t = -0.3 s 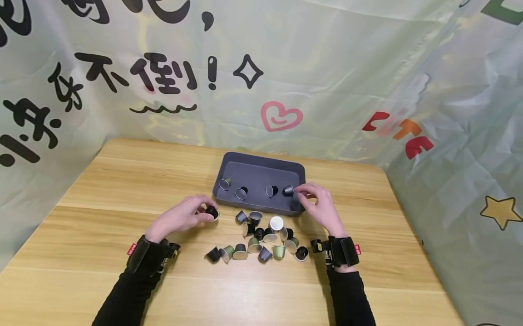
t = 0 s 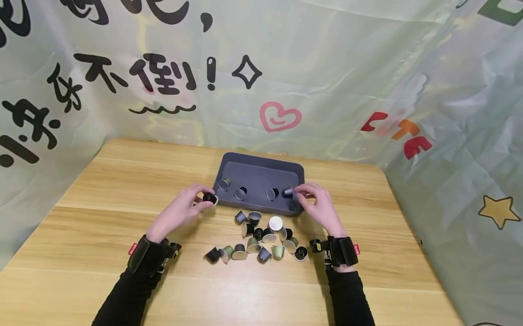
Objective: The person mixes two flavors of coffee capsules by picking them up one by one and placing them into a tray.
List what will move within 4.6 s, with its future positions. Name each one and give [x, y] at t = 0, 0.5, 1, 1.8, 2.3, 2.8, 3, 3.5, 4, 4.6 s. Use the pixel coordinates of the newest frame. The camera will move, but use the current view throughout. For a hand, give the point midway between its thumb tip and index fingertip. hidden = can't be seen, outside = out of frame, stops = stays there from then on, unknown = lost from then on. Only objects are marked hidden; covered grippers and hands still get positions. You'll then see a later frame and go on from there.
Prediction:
black coffee capsule: [210, 199] [215, 188] [222, 184] [228, 193] stops
left hand: [216, 201] [222, 189] [230, 185] [218, 185] [210, 188] [212, 188] stops
right hand: [301, 194] [301, 194] [301, 194] [302, 195] [302, 199] [298, 207] [295, 215] [284, 221] [281, 222] [281, 225]

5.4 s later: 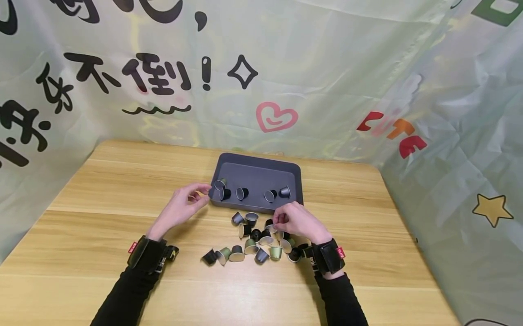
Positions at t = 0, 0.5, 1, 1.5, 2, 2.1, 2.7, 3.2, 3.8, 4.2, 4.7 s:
black coffee capsule: [270, 226] [271, 228] [270, 228] [270, 220] [280, 195] [281, 194] [281, 200] stops
left hand: [212, 195] [214, 197] [214, 198] [214, 197] [215, 197] [216, 200] [216, 254] [213, 258] [212, 260] [209, 258] [206, 254]
right hand: [278, 228] [279, 230] [279, 228] [280, 221] [290, 199] [293, 194] [299, 189] stops

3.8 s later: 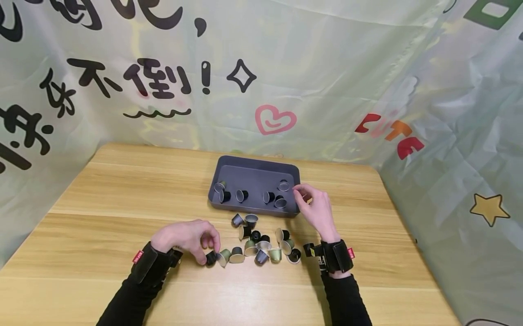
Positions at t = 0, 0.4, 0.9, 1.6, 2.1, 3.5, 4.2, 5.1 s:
black coffee capsule: [211, 258] [208, 254] [205, 250] [217, 214] [232, 187] stops
black coffee capsule: [293, 256] [293, 256] [293, 256] [293, 256] [293, 256] [294, 256] [295, 256] [296, 213]
left hand: [212, 261] [209, 259] [206, 256] [221, 219] [225, 189] [211, 193] unknown
right hand: [298, 192] [298, 192] [298, 192] [298, 192] [299, 193] [297, 258] [299, 258] [300, 217]

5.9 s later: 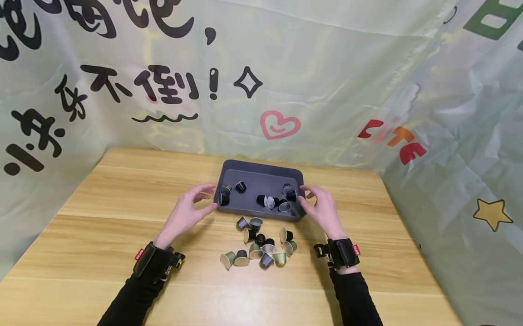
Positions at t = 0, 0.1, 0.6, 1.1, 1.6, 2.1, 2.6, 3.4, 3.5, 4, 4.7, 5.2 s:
green coffee capsule: [228, 260] [228, 260] [228, 260] [230, 257] [230, 253] [227, 250] [226, 247] [227, 233] [227, 227] [232, 197] [242, 201] [242, 201]
left hand: [219, 198] [222, 202] [239, 249] [237, 261] [234, 260] [231, 258] [230, 255] [236, 239] [237, 233] [237, 199] [230, 202] [231, 204]
right hand: [305, 194] [306, 195] [306, 198] [306, 200] [305, 200] [305, 201] [305, 201] [305, 201] [305, 201] [305, 201] [296, 214] [292, 229]

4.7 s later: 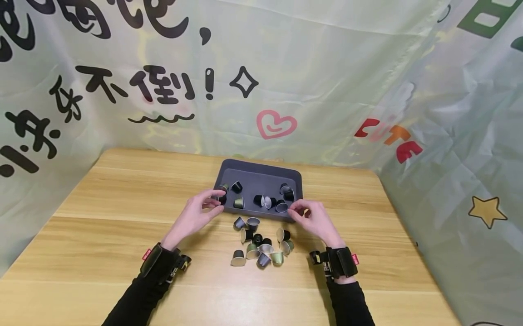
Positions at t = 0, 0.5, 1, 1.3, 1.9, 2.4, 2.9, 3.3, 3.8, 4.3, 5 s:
black coffee capsule: [284, 235] [284, 235] [283, 235] [283, 235] [281, 236] [282, 232] [287, 213] [285, 201] [282, 182] stops
blue-gray coffee capsule: [239, 224] [239, 224] [239, 224] [239, 224] [239, 224] [239, 224] [239, 224] [239, 224] [238, 226] [232, 230] [228, 231]
left hand: [226, 202] [227, 204] [228, 205] [227, 206] [228, 207] [229, 211] [236, 222] [240, 225] [242, 232] [238, 235] [236, 235]
right hand: [293, 213] [289, 228] [286, 237] [285, 240] [285, 238] [286, 233] [289, 212] [289, 199] [291, 189] [296, 194] [295, 196]

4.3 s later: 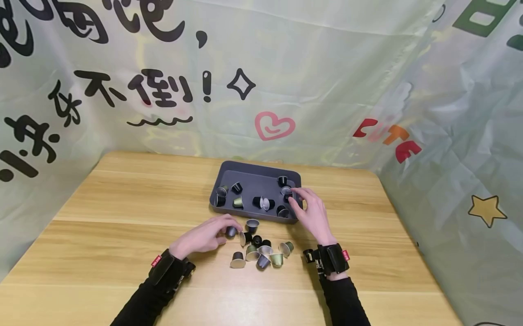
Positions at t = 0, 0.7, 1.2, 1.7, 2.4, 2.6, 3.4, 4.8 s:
blue-gray coffee capsule: [231, 232] [227, 233] [230, 227] [228, 217] [224, 202] [231, 196] [231, 205] [231, 205]
left hand: [237, 237] [235, 236] [237, 229] [236, 218] [235, 203] [234, 196] [227, 203] [230, 206]
right hand: [295, 195] [294, 197] [294, 198] [295, 198] [295, 198] [295, 199] [286, 211] [258, 235]

